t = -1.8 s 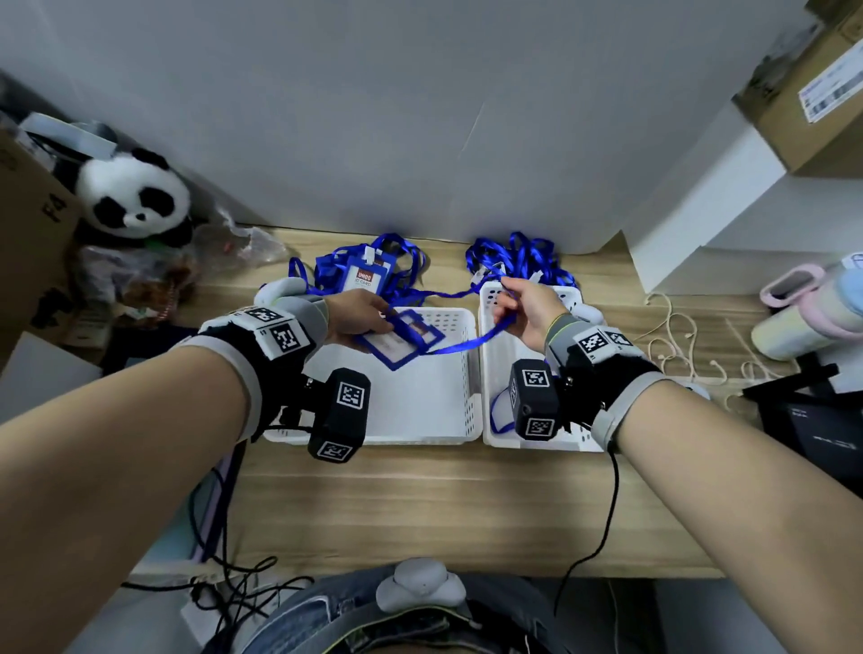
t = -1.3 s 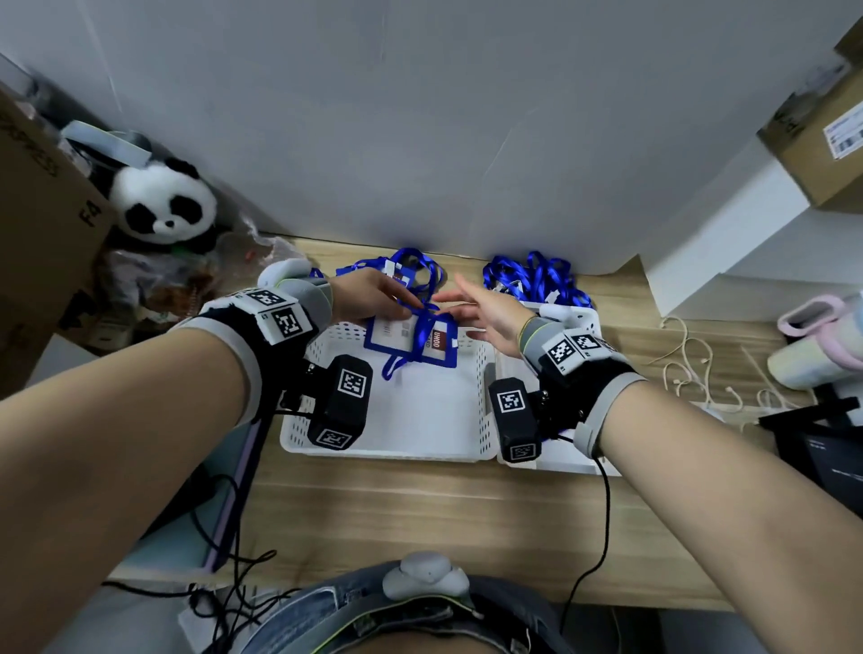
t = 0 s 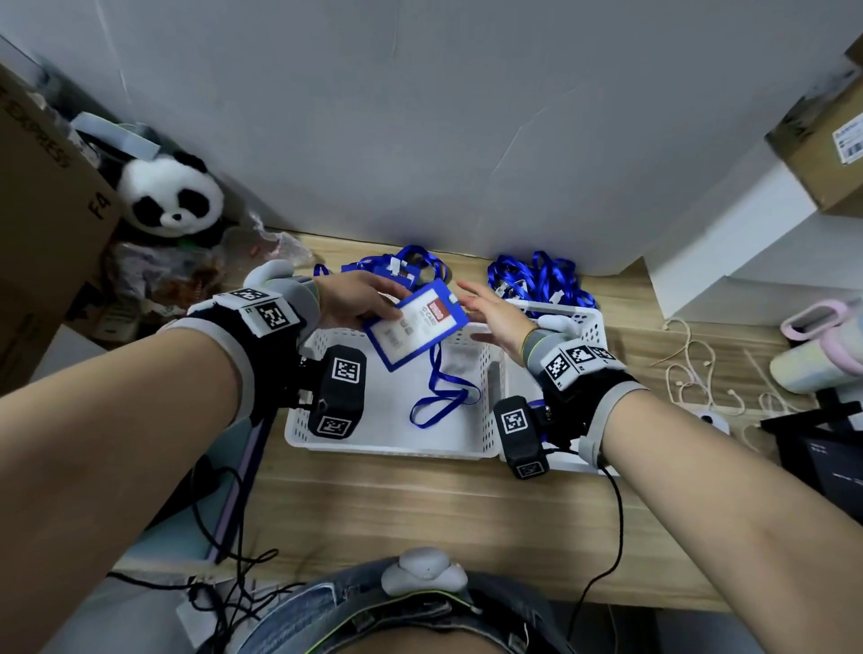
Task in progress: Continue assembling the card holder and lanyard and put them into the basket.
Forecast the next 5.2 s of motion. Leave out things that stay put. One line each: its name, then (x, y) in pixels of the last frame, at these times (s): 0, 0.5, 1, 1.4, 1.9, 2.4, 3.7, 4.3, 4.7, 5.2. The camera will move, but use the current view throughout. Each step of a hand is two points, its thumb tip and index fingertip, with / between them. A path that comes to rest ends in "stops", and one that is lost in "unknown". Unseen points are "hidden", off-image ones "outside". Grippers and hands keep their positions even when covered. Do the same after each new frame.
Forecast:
blue card holder: (415, 325) (408, 341) (404, 341) (404, 338) (393, 344) (386, 357) (409, 356) (447, 323) (475, 306) (488, 321)
blue lanyard: (441, 391) (452, 394) (454, 399) (454, 400) (455, 397) (454, 400) (478, 352) (512, 304) (581, 220) (548, 269)
left hand: (398, 317)/(415, 307) (415, 330)/(415, 316) (442, 320)/(432, 305) (441, 324)/(437, 314) (423, 324)/(421, 313) (412, 336)/(411, 327) (433, 338)/(439, 331) (465, 302)/(463, 284) (486, 277)/(472, 279) (493, 293)/(488, 301)
right hand: (463, 301)/(450, 285) (450, 299)/(470, 324) (449, 301)/(475, 319) (455, 308)/(476, 321) (437, 323)/(434, 325) (436, 341)/(445, 345) (485, 336)/(470, 325) (504, 279)/(516, 290) (577, 209)/(583, 203) (565, 267)/(567, 263)

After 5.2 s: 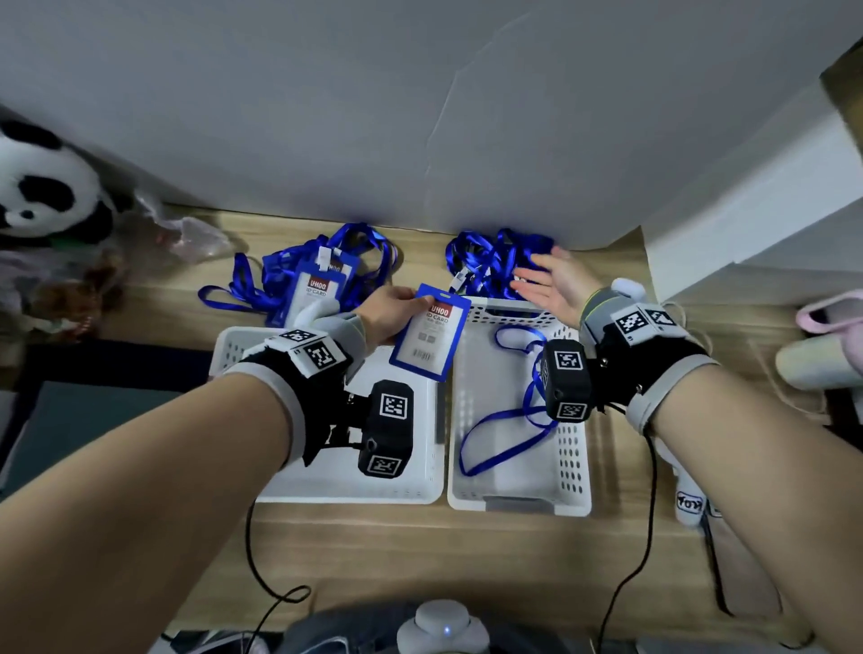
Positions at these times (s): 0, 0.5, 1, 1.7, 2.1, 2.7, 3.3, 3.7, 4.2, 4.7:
blue card holder: (430, 333) (443, 369) (437, 388) (415, 389) (422, 396) (392, 415) (384, 425) (379, 429) (368, 430) (366, 432)
blue lanyard: (515, 405) (515, 405) (498, 420) (489, 413) (506, 430) (469, 457) (453, 468) (451, 467) (444, 469) (443, 466)
left hand: (434, 299)/(431, 306) (457, 352)/(453, 350) (450, 368)/(443, 365) (426, 371)/(424, 360) (434, 377)/(442, 366) (404, 401)/(416, 382) (395, 407)/(401, 383) (388, 417)/(402, 393) (378, 417)/(386, 392) (377, 414)/(382, 391)
right hand: (529, 257)/(535, 247) (524, 374)/(520, 378) (498, 394)/(502, 399) (483, 402)/(495, 406) (476, 356)/(473, 368) (430, 367)/(427, 382) (426, 374)/(421, 399) (417, 379)/(411, 397) (400, 383)/(403, 406) (400, 384)/(402, 407)

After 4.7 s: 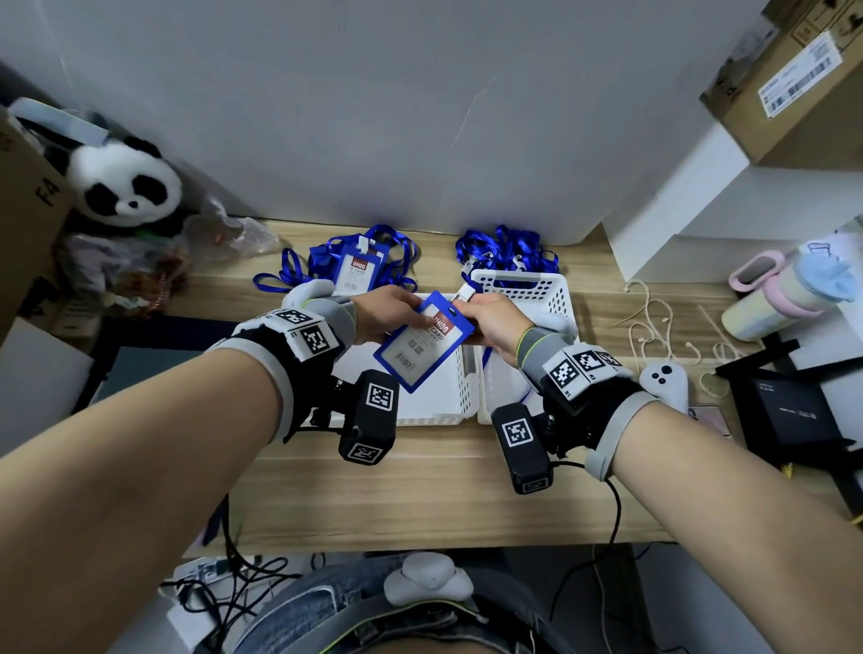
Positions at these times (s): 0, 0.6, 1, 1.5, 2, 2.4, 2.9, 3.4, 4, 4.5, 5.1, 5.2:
blue card holder: (423, 342) (417, 336) (408, 333) (403, 324) (392, 323) (395, 327) (384, 310) (382, 284) (399, 301) (376, 298) (396, 263) (383, 266)
blue lanyard: (488, 357) (483, 346) (482, 342) (478, 334) (436, 276) (437, 273) (449, 308) (429, 308) (453, 329) (419, 304) (403, 266) (391, 268)
left hand: (435, 322)/(432, 317) (426, 318)/(433, 311) (417, 315)/(422, 307) (413, 308)/(416, 299) (404, 306)/(394, 293) (406, 308)/(407, 302) (392, 291)/(394, 279) (384, 284)/(375, 274) (391, 308)/(400, 302) (377, 295)/(367, 280) (393, 264)/(392, 251) (383, 265)/(378, 253)
right hand: (449, 303)/(454, 315) (437, 293)/(441, 307) (432, 293)/(438, 304) (428, 289)/(435, 298) (413, 290)/(431, 299) (419, 283)/(432, 298) (441, 301)/(442, 288) (399, 311)/(411, 319) (413, 272)/(426, 280) (389, 267)/(406, 291) (409, 294)/(408, 308) (409, 287)/(410, 305)

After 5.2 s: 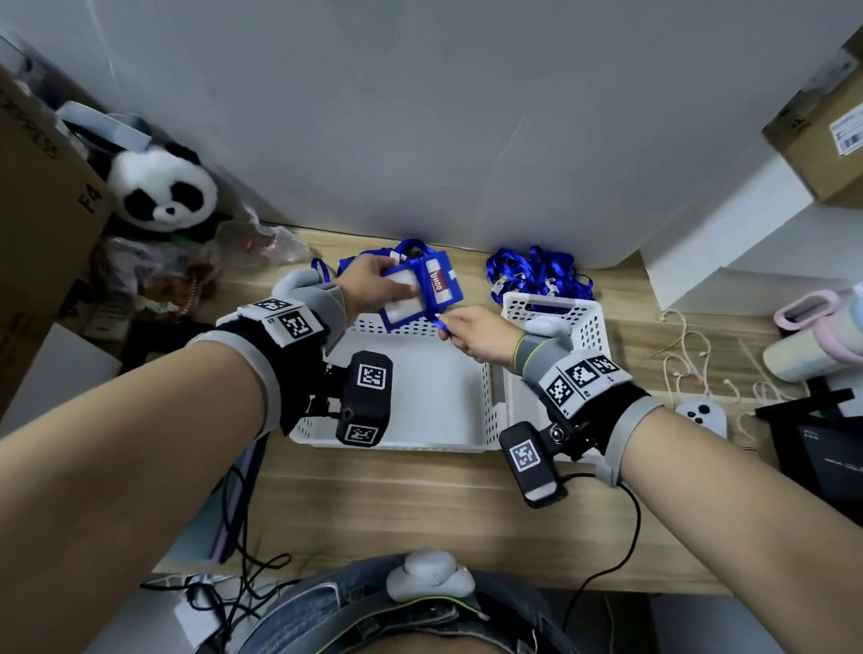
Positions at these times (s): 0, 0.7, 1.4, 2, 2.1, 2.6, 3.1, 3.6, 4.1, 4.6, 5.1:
blue card holder: (418, 290) (416, 303) (421, 306) (416, 290) (411, 286) (401, 274) (396, 332) (360, 362) (352, 363) (351, 353) (351, 353)
blue lanyard: (427, 294) (428, 297) (430, 289) (426, 273) (419, 274) (405, 268) (396, 325) (360, 356) (351, 356) (353, 352) hidden
left hand: (419, 289)/(413, 276) (425, 301)/(419, 287) (424, 286)/(424, 286) (417, 283)/(416, 265) (413, 277)/(410, 264) (389, 272)/(388, 259) (383, 342)/(383, 334) (359, 359)/(357, 354) (357, 355)/(361, 351) (359, 291)/(367, 301) (361, 285)/(367, 283)
right hand: (443, 314)/(445, 334) (433, 283)/(449, 281) (433, 302)/(434, 312) (421, 306)/(423, 268) (420, 301)/(418, 276) (410, 283)/(414, 291) (412, 318)/(413, 320) (382, 352)/(379, 354) (376, 354)/(371, 357) (399, 298)/(391, 305) (404, 283)/(402, 286)

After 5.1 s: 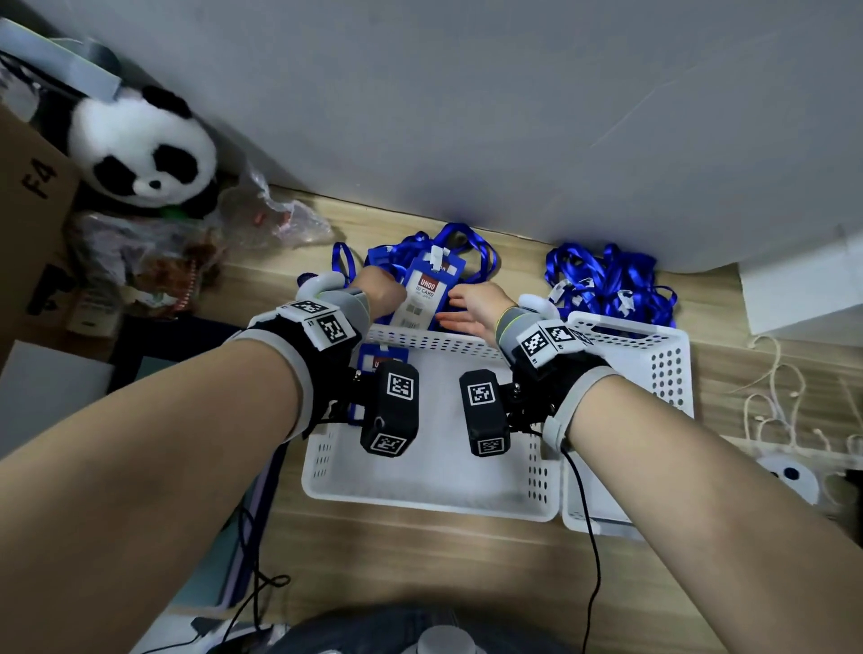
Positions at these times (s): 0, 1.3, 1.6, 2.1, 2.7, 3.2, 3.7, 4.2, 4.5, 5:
blue card holder: (423, 294) (438, 351) (446, 357) (448, 366) (445, 373) (446, 378) (439, 383) (474, 354) (480, 304) (484, 386)
blue lanyard: hidden (504, 338) (521, 364) (530, 374) (530, 380) (522, 377) (512, 376) (538, 357) (501, 355) (498, 379)
left hand: (394, 294)/(403, 296) (481, 342)/(466, 328) (491, 358)/(482, 322) (494, 359)/(478, 338) (494, 368)/(476, 332) (492, 373)/(467, 335) (488, 383)/(464, 343) (469, 371)/(452, 334) (475, 321)/(469, 293) (478, 386)/(480, 360)
right hand: (447, 295)/(444, 293) (496, 308)/(503, 342) (517, 331)/(536, 355) (515, 338)/(521, 371) (517, 348)/(519, 372) (508, 343)/(516, 379) (496, 353)/(504, 380) (539, 317)/(537, 355) (492, 367)/(503, 407) (493, 334)/(512, 363)

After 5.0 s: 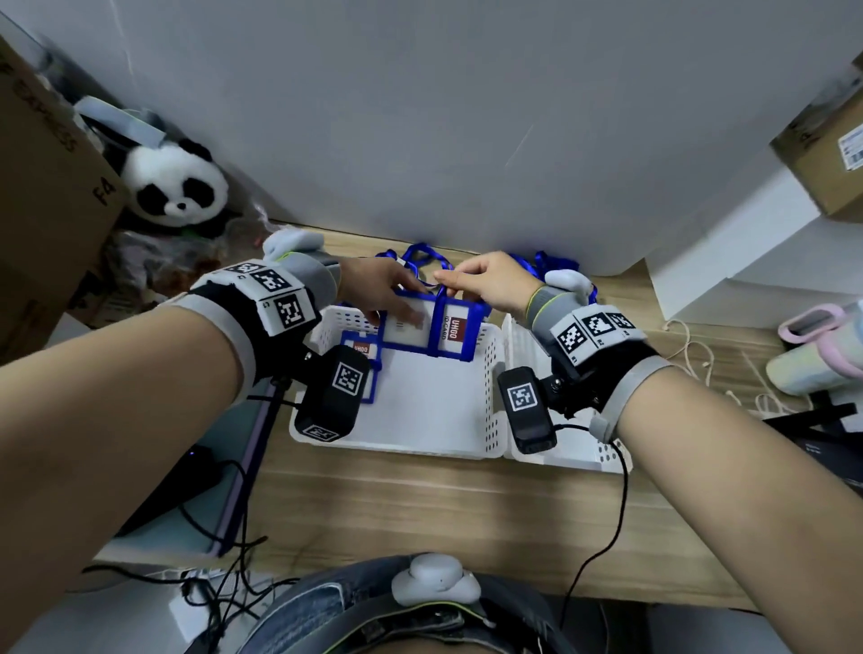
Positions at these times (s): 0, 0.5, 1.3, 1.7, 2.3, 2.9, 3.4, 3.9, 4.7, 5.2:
blue card holder: (433, 325) (373, 246) (419, 287) (413, 295) (406, 244) (423, 268) (448, 307) (424, 290) (437, 299) (429, 309)
blue lanyard: (438, 307) (462, 242) (468, 228) (493, 267) (468, 333) (457, 304) (450, 303) (430, 290) (443, 277) (436, 290)
left hand: (425, 315)/(428, 305) (363, 246)/(358, 239) (414, 285)/(407, 271) (406, 287)/(399, 274) (397, 244)/(390, 237) (411, 266)/(409, 257) (433, 301)/(439, 300) (416, 283)/(413, 268) (443, 289)/(441, 280) (434, 295)/(428, 291)
right hand: (432, 274)/(447, 292) (460, 255)/(468, 247) (466, 156)/(461, 186) (491, 244)/(501, 240) (423, 301)/(437, 322) (448, 301)/(465, 320) (453, 276)/(473, 288) (454, 279)/(448, 304) (447, 289)/(446, 287) (430, 309)/(441, 320)

